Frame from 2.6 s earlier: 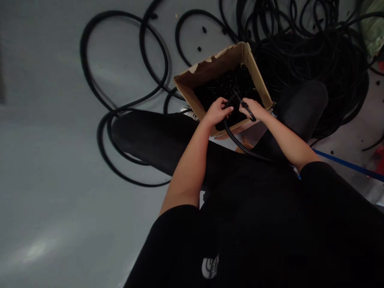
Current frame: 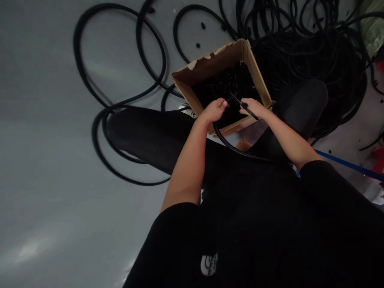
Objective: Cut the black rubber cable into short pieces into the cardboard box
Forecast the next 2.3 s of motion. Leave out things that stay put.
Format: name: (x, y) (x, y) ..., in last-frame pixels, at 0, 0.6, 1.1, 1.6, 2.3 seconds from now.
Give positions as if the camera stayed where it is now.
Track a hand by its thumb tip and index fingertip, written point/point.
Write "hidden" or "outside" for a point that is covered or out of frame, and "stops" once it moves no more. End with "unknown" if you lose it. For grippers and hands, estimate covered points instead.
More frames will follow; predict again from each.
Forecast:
black scissors: (244, 105) (244, 109) (241, 112) (241, 112) (239, 117)
left hand: (228, 103)/(226, 108) (228, 104)/(226, 107) (234, 107)/(230, 108) (233, 108)/(231, 112) (232, 113)/(230, 118)
right hand: (240, 112)/(241, 110) (242, 115)/(241, 114) (237, 117)/(237, 114) (236, 116)/(236, 114) (235, 120)/(237, 122)

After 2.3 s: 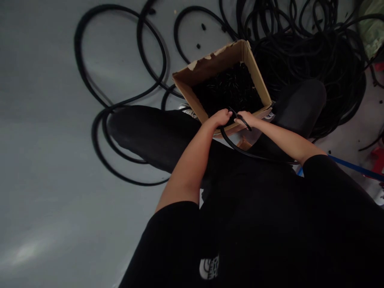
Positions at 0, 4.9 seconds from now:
black scissors: (239, 118) (307, 107)
right hand: (235, 120)/(237, 122) (293, 121)/(296, 110)

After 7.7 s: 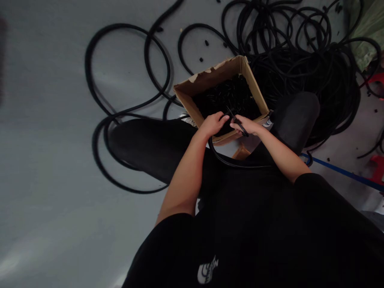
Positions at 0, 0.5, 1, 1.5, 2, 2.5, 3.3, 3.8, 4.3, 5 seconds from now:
left hand: (227, 117)/(224, 122) (226, 117)/(224, 122) (227, 117)/(224, 122) (227, 118)/(225, 121) (228, 121)/(227, 121) (225, 118)/(225, 117) stops

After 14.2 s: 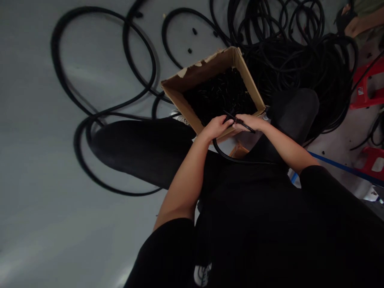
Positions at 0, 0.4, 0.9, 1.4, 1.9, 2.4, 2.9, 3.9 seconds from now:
left hand: (232, 120)/(229, 125) (233, 127)/(230, 130) (231, 122)/(228, 128) (230, 121)/(227, 127) (229, 123)/(227, 123) (235, 122)/(227, 124) (229, 115)/(225, 113) (229, 111)/(224, 116)

